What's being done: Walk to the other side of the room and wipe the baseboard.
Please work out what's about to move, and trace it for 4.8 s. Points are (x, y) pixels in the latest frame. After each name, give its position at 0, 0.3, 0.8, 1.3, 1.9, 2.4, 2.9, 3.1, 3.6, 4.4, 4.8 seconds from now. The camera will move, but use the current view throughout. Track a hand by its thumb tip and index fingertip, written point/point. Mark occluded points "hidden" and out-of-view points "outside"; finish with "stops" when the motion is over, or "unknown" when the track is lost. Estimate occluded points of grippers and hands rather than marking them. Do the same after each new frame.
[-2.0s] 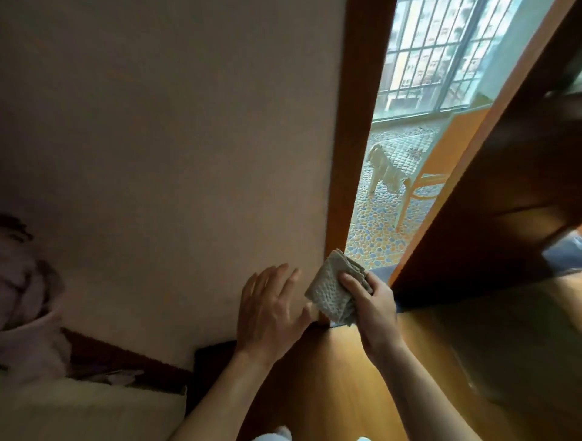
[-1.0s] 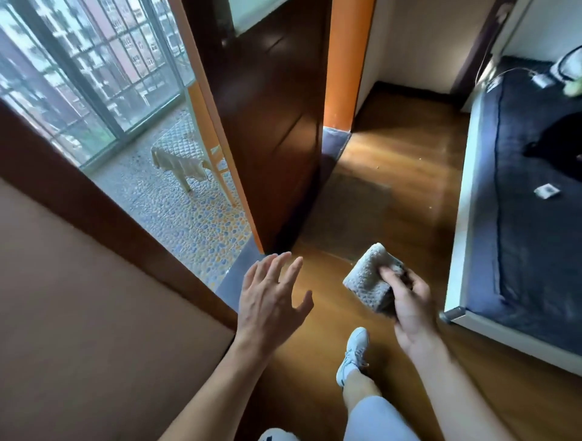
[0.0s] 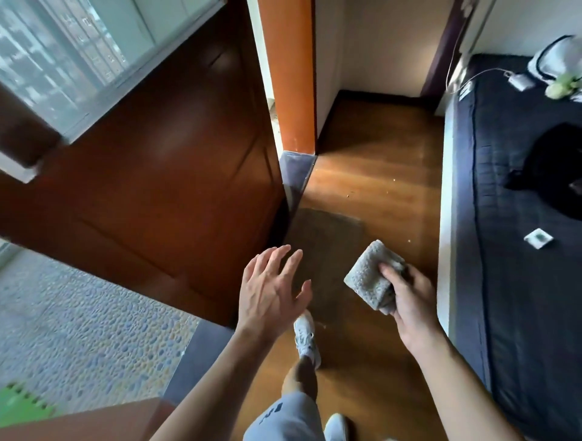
folded gray cleaning cloth: (374, 275) (364, 198) (366, 132) (403, 82) (425, 39) (420, 4) outside outside outside (362, 55) (342, 103)
left hand: (306, 280)/(296, 255) (307, 195)/(299, 179) (321, 127)/(318, 117) (363, 73)/(357, 68) (390, 38)/(384, 33) (390, 3)/outside outside outside outside (365, 70)/(355, 75) (349, 116)/(341, 119)
right hand: (382, 265)/(381, 263) (370, 188)/(370, 189) (372, 124)/(374, 124) (407, 76)/(408, 77) (428, 32)/(427, 36) (424, 1)/outside outside outside outside (361, 52)/(358, 53) (341, 101)/(339, 102)

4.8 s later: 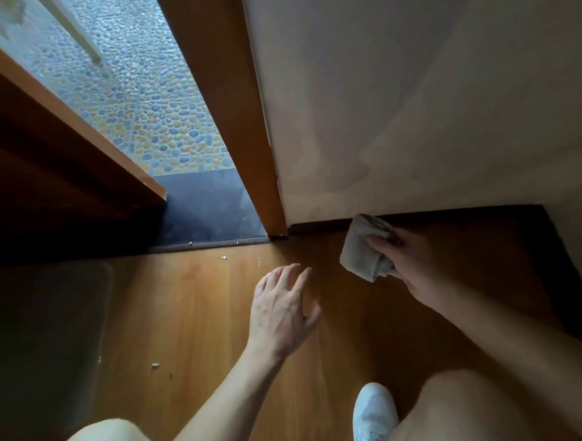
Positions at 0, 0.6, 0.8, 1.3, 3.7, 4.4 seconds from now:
folded gray cleaning cloth: (366, 247) (309, 250) (298, 244) (313, 240) (350, 235) (299, 241)
left hand: (320, 300)/(309, 271) (296, 302)/(289, 282) stops
right hand: (368, 240)/(369, 233) (307, 249)/(310, 241) (296, 242)/(302, 236) (314, 239)/(322, 238) (351, 235)/(359, 234) (299, 241)/(307, 239)

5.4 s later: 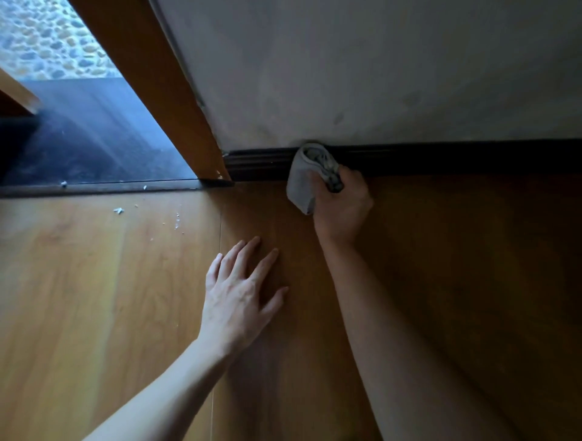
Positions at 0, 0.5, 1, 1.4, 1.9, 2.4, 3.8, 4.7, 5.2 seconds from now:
folded gray cleaning cloth: (310, 176) (327, 175) (408, 173) (439, 176) (389, 176) (341, 177) (411, 170) (485, 175) (450, 174)
left hand: (282, 290)/(272, 254) (294, 279)/(284, 246) (312, 275)/(302, 241) (313, 273)/(303, 240) (297, 276)/(289, 243) (281, 279)/(273, 246) (385, 260)/(379, 229) (376, 263)/(373, 231) (375, 263)/(372, 232)
right hand: (313, 173)/(325, 175) (328, 171)/(339, 174) (413, 167)/(423, 171) (449, 171)/(456, 179) (389, 174)/(398, 179) (337, 176)/(348, 179) (413, 163)/(424, 167) (483, 171)/(484, 184) (449, 168)/(456, 179)

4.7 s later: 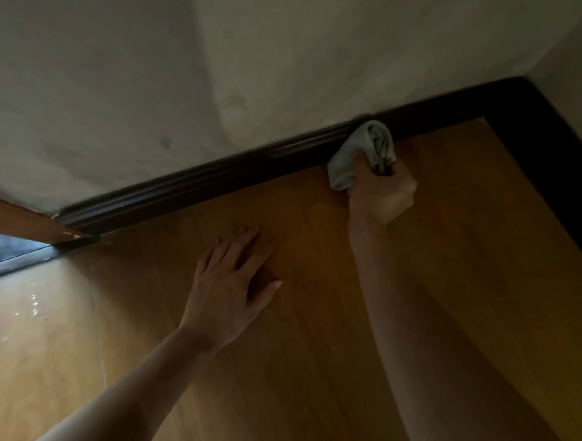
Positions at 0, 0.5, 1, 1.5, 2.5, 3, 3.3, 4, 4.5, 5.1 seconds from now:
folded gray cleaning cloth: (362, 155) (326, 163) (303, 174) (388, 139) (419, 136) (381, 151) (344, 160) (422, 132) (458, 122) (502, 106)
left hand: (276, 282)/(270, 244) (274, 282)/(269, 246) (273, 286)/(266, 251) (311, 263)/(302, 229) (312, 262)/(305, 229) (312, 264)/(304, 232) (308, 260)/(303, 229) (360, 228)/(363, 202) (369, 225)/(375, 193) (369, 224)/(379, 192)
right hand: (359, 151)/(364, 164) (324, 157)/(333, 167) (299, 171)/(309, 174) (386, 131)/(395, 135) (422, 133)/(428, 136) (379, 144)/(387, 152) (342, 157)/(347, 167) (421, 124)/(429, 133) (462, 113)/(471, 115) (509, 97)/(509, 113)

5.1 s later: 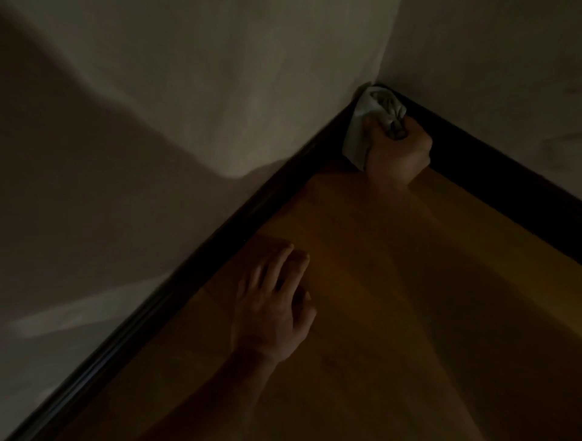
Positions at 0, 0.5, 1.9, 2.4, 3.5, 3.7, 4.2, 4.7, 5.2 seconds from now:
folded gray cleaning cloth: (371, 125) (339, 161) (372, 123) (345, 152) (403, 156) (393, 131) (434, 157) (483, 186) (466, 178)
left hand: (306, 297)/(301, 256) (306, 297)/(300, 256) (308, 299)/(304, 255) (311, 301)/(306, 257) (354, 270)/(365, 232) (357, 275)/(361, 242) (354, 269)/(369, 230) stops
right hand: (373, 113)/(381, 128) (335, 153)/(344, 170) (374, 121)/(380, 129) (345, 150)/(354, 148) (402, 154)/(411, 157) (397, 126)/(397, 137) (444, 156)/(445, 164) (489, 181)/(490, 190) (469, 182)/(472, 197)

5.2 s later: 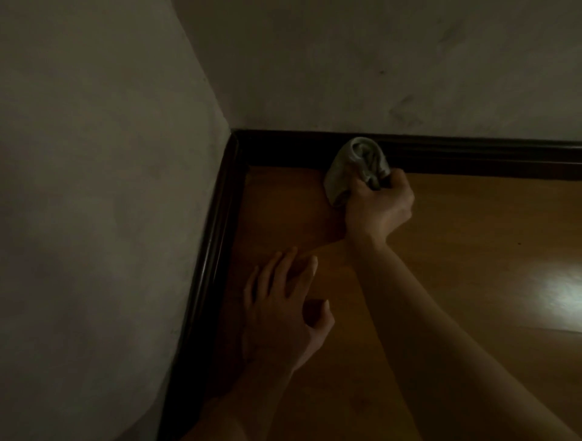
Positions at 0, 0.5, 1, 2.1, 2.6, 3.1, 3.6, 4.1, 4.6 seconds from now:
folded gray cleaning cloth: (355, 169) (269, 165) (373, 168) (407, 171) (487, 173) (499, 177) (437, 171) (400, 171) (398, 169)
left hand: (324, 305)/(313, 261) (310, 296)/(299, 274) (322, 303)/(313, 262) (337, 300)/(329, 255) (338, 299)/(328, 257) (337, 298)/(327, 256) (337, 299)/(327, 256) (339, 304)/(331, 256) (366, 296)/(361, 259)
right hand: (359, 170)/(369, 182) (273, 171)/(279, 172) (376, 160)/(385, 172) (416, 164)/(423, 164) (498, 162)/(500, 169) (505, 176)/(510, 184) (437, 174)/(446, 187) (401, 176)/(410, 183) (405, 164)/(409, 167)

